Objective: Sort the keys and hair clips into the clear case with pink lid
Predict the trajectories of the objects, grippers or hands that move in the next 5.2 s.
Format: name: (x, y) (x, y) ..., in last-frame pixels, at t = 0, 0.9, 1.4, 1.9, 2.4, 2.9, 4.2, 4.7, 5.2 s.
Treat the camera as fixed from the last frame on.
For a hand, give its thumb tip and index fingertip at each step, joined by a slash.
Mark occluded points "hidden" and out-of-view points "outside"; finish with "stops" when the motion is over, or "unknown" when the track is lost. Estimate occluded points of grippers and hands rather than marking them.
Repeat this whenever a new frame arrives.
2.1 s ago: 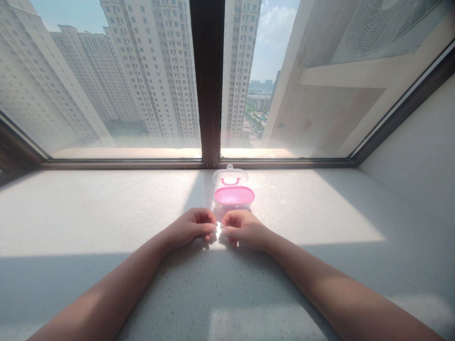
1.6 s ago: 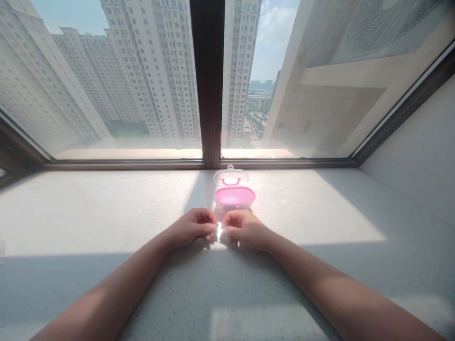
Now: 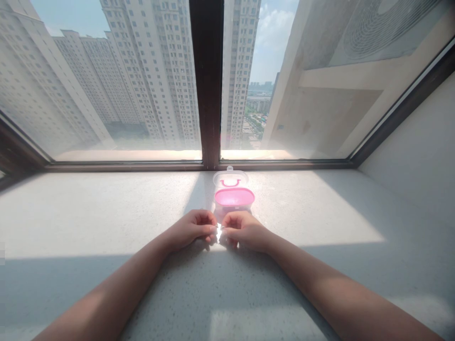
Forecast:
small hair clip: (218, 228) (219, 228) (219, 228) (218, 228) (219, 228) (219, 227) (219, 230) (218, 232) (249, 191)
right hand: (221, 233)/(225, 233) (221, 233)/(224, 233) (220, 233)/(225, 233) (220, 233)/(224, 233) (221, 233)/(224, 232) (221, 234)/(224, 234) (220, 232)/(222, 233) (219, 237)/(222, 237) (249, 193)/(250, 197)

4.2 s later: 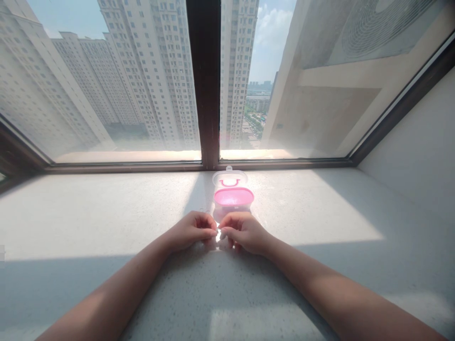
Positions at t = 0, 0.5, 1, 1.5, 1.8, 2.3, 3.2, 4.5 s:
small hair clip: (218, 230) (218, 232) (248, 190) (247, 198) (247, 197) hidden hidden hidden
small hair clip: hidden hidden hidden hidden hidden (194, 225) hidden (203, 220)
left hand: (217, 234)/(215, 235) (217, 234)/(215, 236) (216, 235)/(215, 229) (217, 238)/(214, 231) (216, 238)/(214, 232) (197, 204)/(192, 215) (195, 223)/(193, 225) (200, 224)/(204, 224)
right hand: (220, 231)/(221, 232) (218, 236)/(222, 237) (248, 192)/(249, 196) (249, 198)/(250, 200) (250, 197)/(249, 201) (240, 212)/(238, 216) (227, 240)/(227, 245) (225, 229)/(226, 239)

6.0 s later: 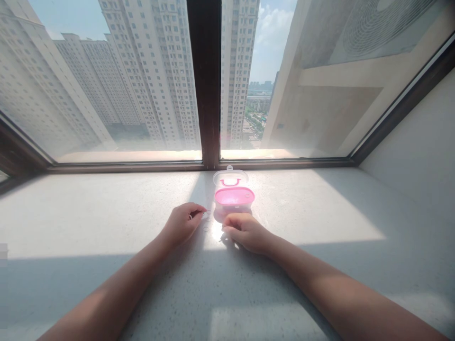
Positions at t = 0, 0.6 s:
small hair clip: (205, 212) (216, 223)
left hand: (202, 213)/(206, 213) (217, 222)/(213, 223)

